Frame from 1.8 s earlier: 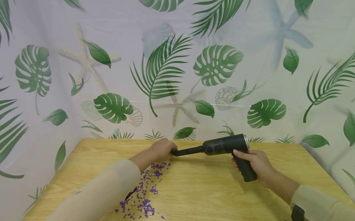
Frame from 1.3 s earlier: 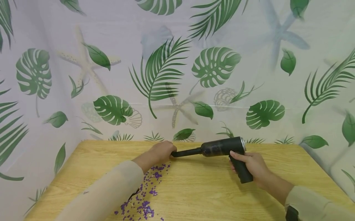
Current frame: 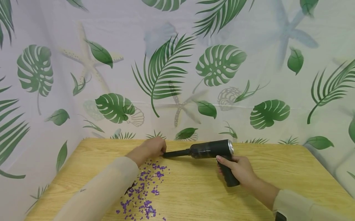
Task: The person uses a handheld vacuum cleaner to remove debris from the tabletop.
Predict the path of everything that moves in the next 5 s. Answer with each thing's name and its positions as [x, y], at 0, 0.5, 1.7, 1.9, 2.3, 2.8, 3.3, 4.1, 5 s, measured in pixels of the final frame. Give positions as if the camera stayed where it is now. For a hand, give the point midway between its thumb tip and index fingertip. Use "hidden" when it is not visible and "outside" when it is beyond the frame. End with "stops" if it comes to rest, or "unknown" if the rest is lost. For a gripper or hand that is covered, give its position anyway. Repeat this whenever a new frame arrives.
black handheld vacuum cleaner: [209, 150] [194, 149] [176, 144] [186, 144] [202, 142] [210, 146] [189, 147] [153, 148] [179, 144]
left hand: [170, 150] [157, 149] [140, 157] [149, 157] [166, 153] [171, 157] [152, 158] [120, 161] [144, 161]
right hand: [219, 154] [207, 153] [192, 146] [201, 145] [216, 143] [223, 147] [204, 148] [171, 150] [196, 145]

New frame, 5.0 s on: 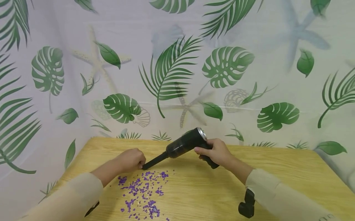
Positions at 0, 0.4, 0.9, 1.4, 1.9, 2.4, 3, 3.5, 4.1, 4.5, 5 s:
black handheld vacuum cleaner: [184, 145] [208, 145] [211, 150] [198, 150] [185, 151] [166, 152] [155, 154] [172, 151] [193, 150] [214, 153] [208, 156]
left hand: [149, 161] [171, 161] [172, 164] [159, 165] [146, 165] [128, 168] [119, 174] [133, 169] [155, 167] [172, 168] [166, 171]
right hand: [201, 147] [224, 147] [227, 152] [214, 153] [201, 153] [184, 154] [175, 154] [190, 151] [210, 151] [229, 155] [224, 158]

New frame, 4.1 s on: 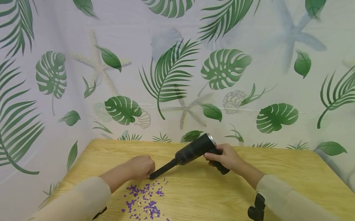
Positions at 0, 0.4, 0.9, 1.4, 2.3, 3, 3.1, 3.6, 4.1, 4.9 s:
black handheld vacuum cleaner: [193, 151] [214, 153] [208, 157] [192, 157] [171, 154] [195, 156] [198, 156] [217, 163] [212, 166] [186, 165]
left hand: [155, 168] [172, 169] [166, 171] [152, 171] [133, 176] [155, 174] [158, 174] [171, 178] [166, 179] [143, 180]
right hand: [210, 152] [228, 155] [224, 159] [209, 158] [189, 154] [211, 156] [214, 156] [231, 164] [227, 168] [202, 167]

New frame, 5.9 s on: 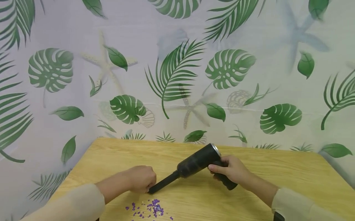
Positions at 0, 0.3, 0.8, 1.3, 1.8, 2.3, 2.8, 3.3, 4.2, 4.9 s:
black handheld vacuum cleaner: [196, 163] [211, 166] [210, 174] [189, 171] [180, 174] [211, 176] [230, 188] [206, 184] [192, 176] [218, 181]
left hand: [153, 179] [165, 184] [161, 189] [144, 187] [134, 194] [160, 192] [176, 196] [156, 198] [148, 205] [169, 207]
right hand: [212, 163] [226, 168] [226, 176] [206, 173] [197, 174] [226, 178] [246, 191] [222, 186] [211, 174] [235, 180]

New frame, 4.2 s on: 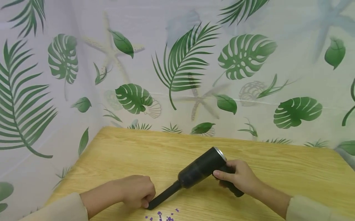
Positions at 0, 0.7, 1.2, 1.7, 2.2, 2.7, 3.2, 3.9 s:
black handheld vacuum cleaner: [199, 170] [226, 176] [198, 176] [225, 176] [212, 184] [216, 187] [237, 170] hidden
left hand: [154, 197] [175, 200] [153, 205] [174, 202] [161, 209] [166, 213] [182, 176] unknown
right hand: [219, 169] [244, 176] [219, 175] [243, 176] [231, 183] [234, 184] [251, 173] unknown

